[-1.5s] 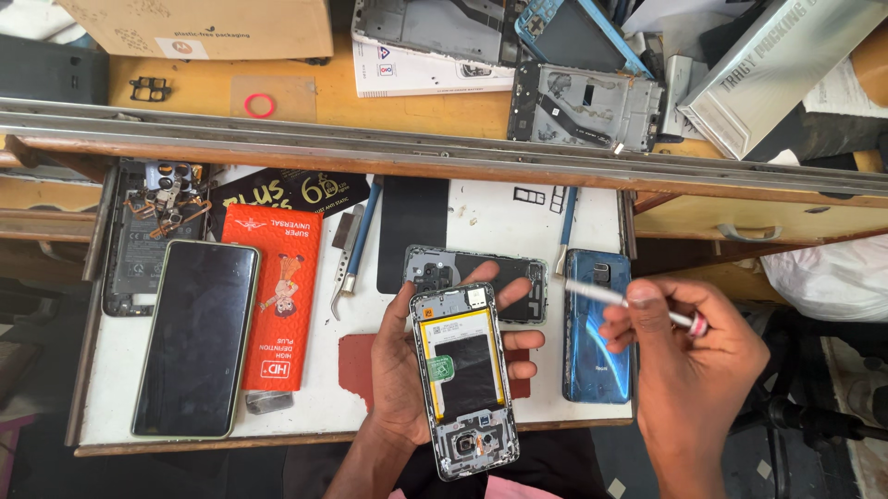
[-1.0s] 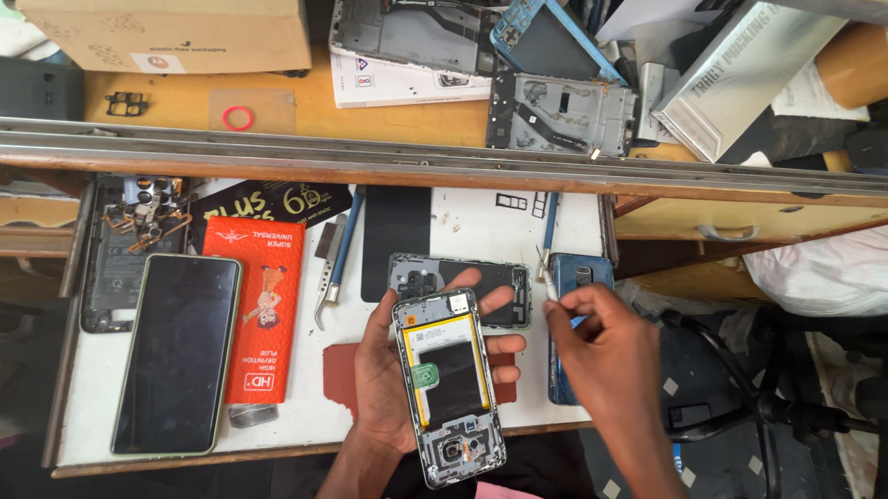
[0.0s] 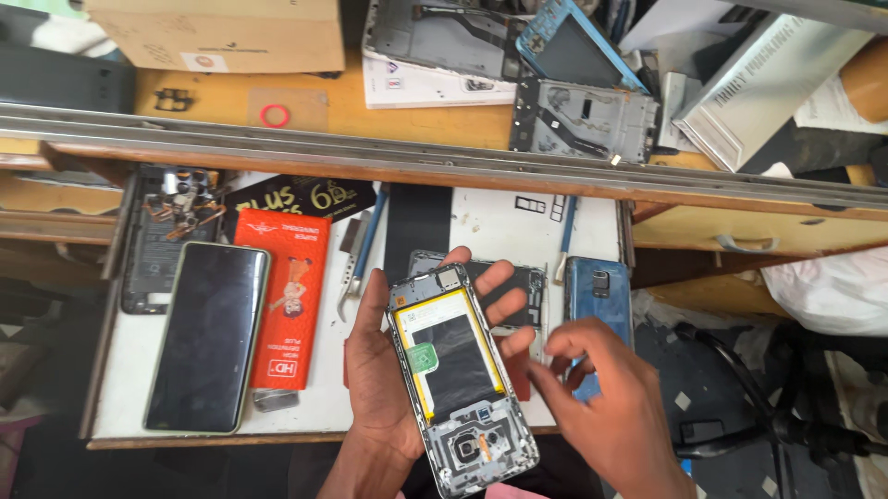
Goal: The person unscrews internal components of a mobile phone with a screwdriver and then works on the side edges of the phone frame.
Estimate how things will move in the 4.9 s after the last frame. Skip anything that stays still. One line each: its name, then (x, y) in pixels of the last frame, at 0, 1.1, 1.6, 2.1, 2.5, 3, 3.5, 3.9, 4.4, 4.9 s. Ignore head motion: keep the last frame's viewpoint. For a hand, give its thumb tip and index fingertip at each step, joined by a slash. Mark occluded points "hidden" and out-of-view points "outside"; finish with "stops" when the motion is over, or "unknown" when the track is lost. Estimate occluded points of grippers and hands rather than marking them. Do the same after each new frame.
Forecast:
pale green backless phone with cracked screen: (461, 381) (457, 426) (324, 429) (338, 402) (360, 392) (391, 402) (434, 380) (533, 442) (407, 331) (420, 339)
thin metal pry blade: (350, 236) (350, 236) (350, 236) (350, 236) (350, 236) (350, 237) (516, 350) (601, 329) (540, 382) (550, 389)
left hand: (372, 273)/(464, 251) (397, 275)/(470, 295) (235, 370)/(331, 392) (294, 356)/(357, 384) (299, 359)/(367, 377) (370, 397)/(391, 375) (426, 379)/(428, 342) (508, 412)/(478, 407) (326, 307)/(358, 286) (338, 331)/(361, 298)
right hand: (528, 362)/(552, 341) (461, 454)/(494, 443) (403, 460)/(425, 448) (556, 332)/(553, 326) (385, 264)/(390, 247) (334, 244)/(348, 223) (506, 349)/(510, 319) (600, 346)/(601, 305) (527, 392)/(519, 368) (501, 419)/(519, 412)

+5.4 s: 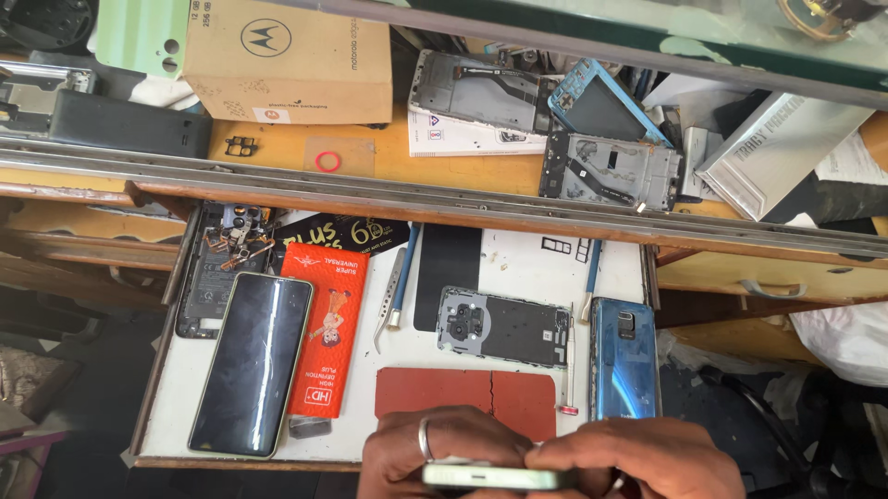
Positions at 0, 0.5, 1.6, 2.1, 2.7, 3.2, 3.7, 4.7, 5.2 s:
pale green backless phone with cracked screen: (491, 478) (499, 496) hidden (488, 483) (465, 443) (458, 428) (457, 438) (434, 422) (489, 422)
thin metal pry blade: (584, 438) (597, 449) outside (566, 439) hidden hidden hidden hidden (549, 415)
left hand: (506, 498)/(516, 461) outside/(525, 477) outside/(517, 494) (511, 496)/(511, 478) (510, 455)/(496, 425) (498, 443)/(487, 420) (494, 459)/(478, 439) (505, 419)/(487, 399) (534, 433)/(533, 412)
right hand: (561, 478)/(549, 449) (611, 452)/(589, 411) outside/(564, 472) (569, 424)/(549, 427) (518, 436)/(528, 422) (505, 399)/(521, 406) (523, 425)/(510, 409) (520, 368)/(531, 379) (570, 416)/(558, 395)

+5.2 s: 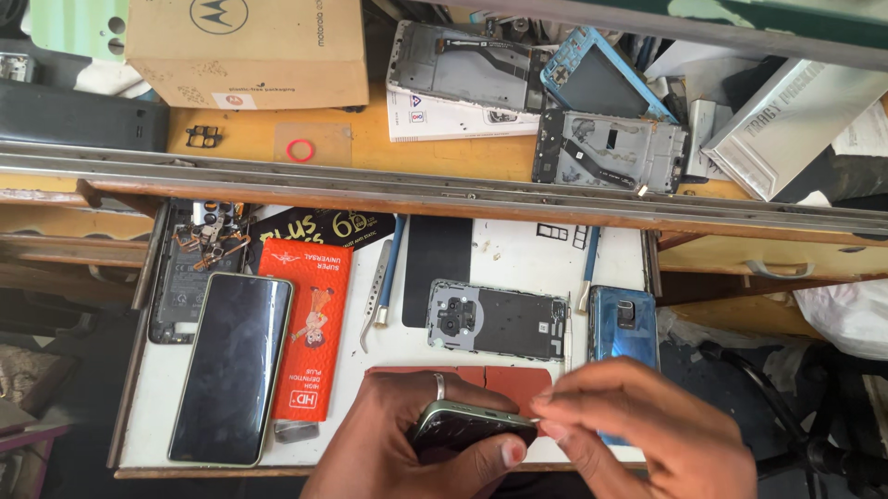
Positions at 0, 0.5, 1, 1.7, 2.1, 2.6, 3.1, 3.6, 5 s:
pale green backless phone with cracked screen: (469, 437) (474, 466) (473, 471) (464, 452) (464, 439) (442, 428) (448, 424) (444, 490) outside
thin metal pry blade: (536, 421) (531, 453) (530, 452) (526, 421) (567, 388) hidden hidden hidden hidden
small SIM card tray: hidden hidden hidden hidden (514, 406) (503, 368) (515, 342) (522, 335) (497, 314)
left hand: (516, 449)/(516, 424) (519, 473)/(518, 430) (520, 474)/(516, 427) (521, 455)/(517, 416) (518, 438)/(517, 413) (497, 405)/(494, 391) (486, 415)/(481, 395) outside/(474, 455) outside/(506, 489)
right hand: (558, 424)/(545, 402) (558, 474)/(566, 450) (561, 495)/(557, 459) (547, 467)/(544, 440) (540, 409)/(527, 385) (512, 356)/(503, 371) (533, 346)/(524, 334) (538, 355)/(533, 342) outside/(551, 485)

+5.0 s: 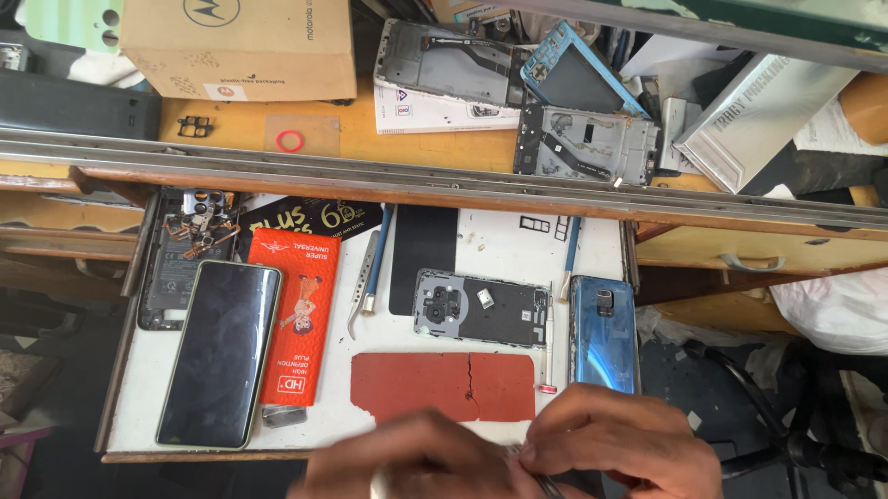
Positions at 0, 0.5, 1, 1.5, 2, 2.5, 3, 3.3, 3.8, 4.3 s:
pale green backless phone with cracked screen: (534, 485) (463, 438) (430, 434) (437, 419) (454, 424) (448, 418) (448, 435) (455, 440) (443, 432) (453, 462)
thin metal pry blade: hidden hidden hidden hidden hidden hidden (578, 406) (515, 409) (517, 415) hidden
left hand: (492, 470)/(494, 449) (348, 423)/(456, 339) (422, 429)/(435, 382) (333, 395)/(429, 349) (383, 336)/(448, 354) (435, 373)/(440, 359) (461, 415)/(466, 391) (474, 436)/(484, 427) (481, 444)/(488, 430) (495, 466)/(488, 427)
right hand: (564, 493)/(538, 452) (475, 475)/(491, 445) (510, 480)/(510, 455) (498, 436)/(511, 423) (544, 398)/(549, 394) (498, 464)/(503, 459) (593, 412)/(590, 385) (539, 416)/(541, 388) (533, 428)/(547, 403) (536, 450)/(526, 441)

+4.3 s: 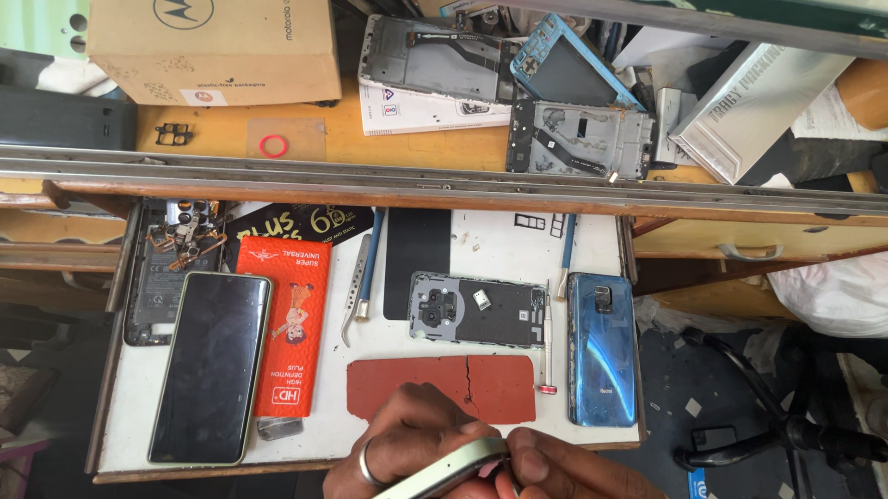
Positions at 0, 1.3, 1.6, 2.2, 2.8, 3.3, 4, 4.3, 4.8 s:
pale green backless phone with cracked screen: (447, 474) (396, 435) (405, 434) (374, 445) (374, 444) (361, 459) (376, 413) (362, 422) (352, 429)
thin metal pry blade: hidden hidden (503, 427) (498, 448) (513, 448) (516, 442) (521, 434) (514, 430) (512, 435)
left hand: (490, 477)/(482, 437) (371, 389)/(371, 355) (364, 390)/(367, 355) (376, 437)/(394, 380) (386, 440)/(389, 398) (384, 442)/(405, 380) (328, 383)/(332, 345) (331, 401)/(330, 353) (309, 402)/(327, 358)
right hand: (535, 452)/(525, 442) (556, 453)/(543, 440) (525, 435)/(530, 408) (501, 442)/(507, 474) (531, 454)/(540, 427) (503, 470)/(495, 437) (539, 436)/(542, 409) (537, 450)/(538, 424) (534, 462)/(532, 434)

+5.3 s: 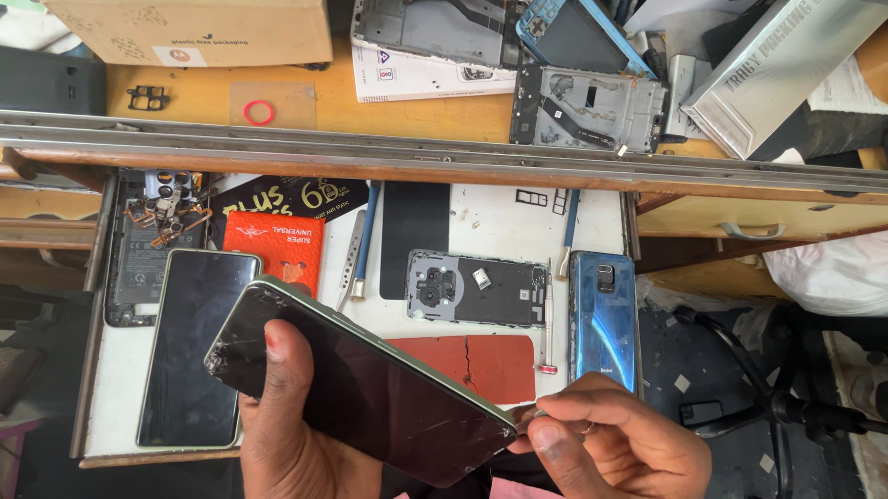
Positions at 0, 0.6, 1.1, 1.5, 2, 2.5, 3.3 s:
pale green backless phone with cracked screen: (361, 380) (336, 416) (343, 413) (355, 387) (468, 402) (486, 396) (493, 443)
thin metal pry blade: (526, 413) (513, 399) (515, 392) hidden hidden hidden (566, 420)
left hand: (276, 332)/(296, 271) (287, 406)/(312, 352) (262, 377)/(290, 317) (249, 332)/(306, 277) (303, 319)/(328, 274) (524, 420)/(513, 384) (559, 457)/(539, 420)
right hand: (549, 420)/(550, 403) (551, 427)/(533, 415) (534, 409)/(538, 393) (554, 407)/(545, 383) (548, 425)/(584, 439) (569, 382)/(566, 331) (607, 440)/(571, 390)

